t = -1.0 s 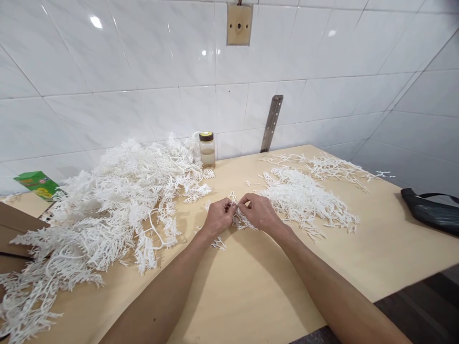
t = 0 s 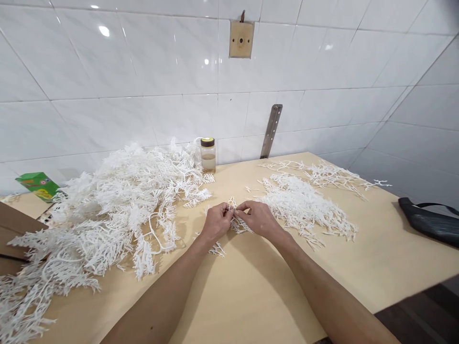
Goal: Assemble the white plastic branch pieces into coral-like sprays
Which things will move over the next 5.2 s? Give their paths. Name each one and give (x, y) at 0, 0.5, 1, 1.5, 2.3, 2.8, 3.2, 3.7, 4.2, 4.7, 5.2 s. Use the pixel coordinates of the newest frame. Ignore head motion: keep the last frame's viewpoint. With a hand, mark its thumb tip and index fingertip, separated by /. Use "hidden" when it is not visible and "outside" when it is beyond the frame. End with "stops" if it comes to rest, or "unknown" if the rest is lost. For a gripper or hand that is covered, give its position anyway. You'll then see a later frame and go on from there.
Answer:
right hand: (239, 210)/(238, 212) (240, 214)/(239, 218) (271, 197)/(267, 195) (241, 211)/(239, 214) (241, 207)/(239, 211) (242, 209)/(240, 213) (268, 201)/(263, 202) (240, 213)/(241, 218) (242, 213)/(241, 219) (237, 211)/(236, 216) (325, 173)/(322, 170)

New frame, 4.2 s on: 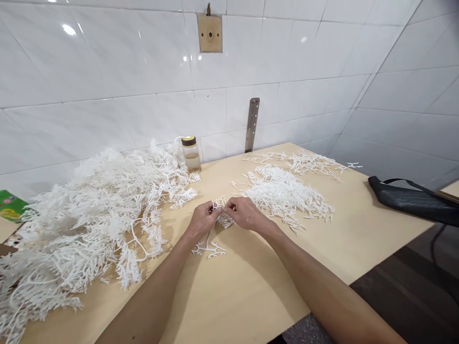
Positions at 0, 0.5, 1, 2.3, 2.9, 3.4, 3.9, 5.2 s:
white plastic branch with sprigs: (219, 220) (216, 219) (215, 219) (214, 219) (217, 216) (217, 217) (218, 221) (206, 200)
left hand: (222, 209)/(216, 215) (217, 204)/(213, 210) (219, 202)/(214, 210) (214, 198)/(213, 207) (213, 196)/(209, 205) (222, 203)/(214, 206) (218, 202)/(213, 213) (219, 209)/(225, 213)
right hand: (228, 209)/(228, 214) (222, 207)/(222, 212) (298, 161)/(296, 159) (220, 210)/(217, 206) (228, 204)/(231, 206) stops

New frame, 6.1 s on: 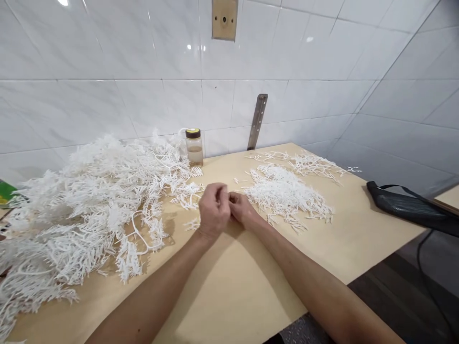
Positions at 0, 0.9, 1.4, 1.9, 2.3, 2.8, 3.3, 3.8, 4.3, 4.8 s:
left hand: (230, 195)/(232, 192) (224, 193)/(225, 198) (227, 195)/(228, 199) (224, 194)/(224, 204) (231, 201)/(228, 199) (230, 196)/(223, 201) stops

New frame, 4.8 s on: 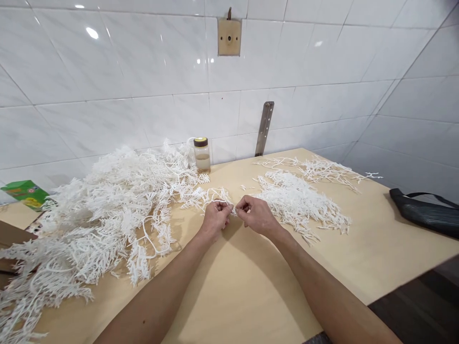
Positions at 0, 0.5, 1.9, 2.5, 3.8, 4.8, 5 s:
right hand: (240, 211)/(239, 211) (252, 201)/(249, 201) (237, 207)/(236, 211) (252, 201)/(248, 204) (235, 209)/(234, 213) (233, 206)/(231, 207) (233, 207)/(232, 210)

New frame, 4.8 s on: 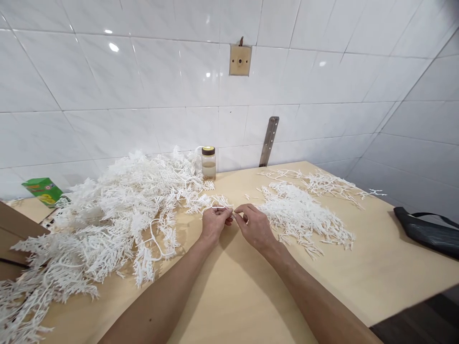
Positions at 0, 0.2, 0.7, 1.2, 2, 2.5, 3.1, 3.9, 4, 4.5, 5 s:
white plastic branch with sprigs: (215, 203) (216, 203) (216, 205) (214, 203) (216, 201) (216, 202) (214, 203) (215, 202) (215, 202) (211, 200) (226, 207)
left hand: (234, 209)/(230, 212) (234, 210)/(231, 214) (233, 214)/(229, 215) (232, 206)/(228, 212) (233, 208)/(229, 211) (234, 211)/(228, 211) (228, 212)/(224, 211) (233, 209)/(228, 212) (233, 209)/(227, 213) (227, 206)/(221, 209) (233, 221)/(231, 218)
right hand: (237, 214)/(235, 215) (238, 215)/(236, 218) (238, 224)/(239, 228) (259, 214)/(255, 211) (234, 218)/(232, 218) (231, 220)/(233, 220) (233, 226)/(232, 228) (234, 219)/(232, 219) (235, 219)/(233, 220) (238, 227)/(237, 229) (245, 207)/(244, 217)

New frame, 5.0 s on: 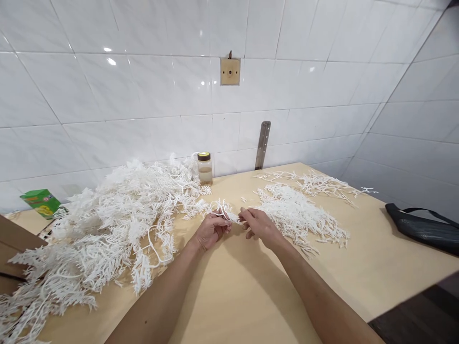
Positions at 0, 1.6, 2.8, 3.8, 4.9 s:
left hand: (230, 225)/(228, 222) (242, 226)/(244, 230) (229, 215)/(225, 219) (233, 217)/(231, 222) (233, 214)/(228, 223)
right hand: (241, 210)/(241, 220) (233, 224)/(234, 224) (239, 220)/(234, 211) (233, 215)/(237, 224) (238, 215)/(234, 218)

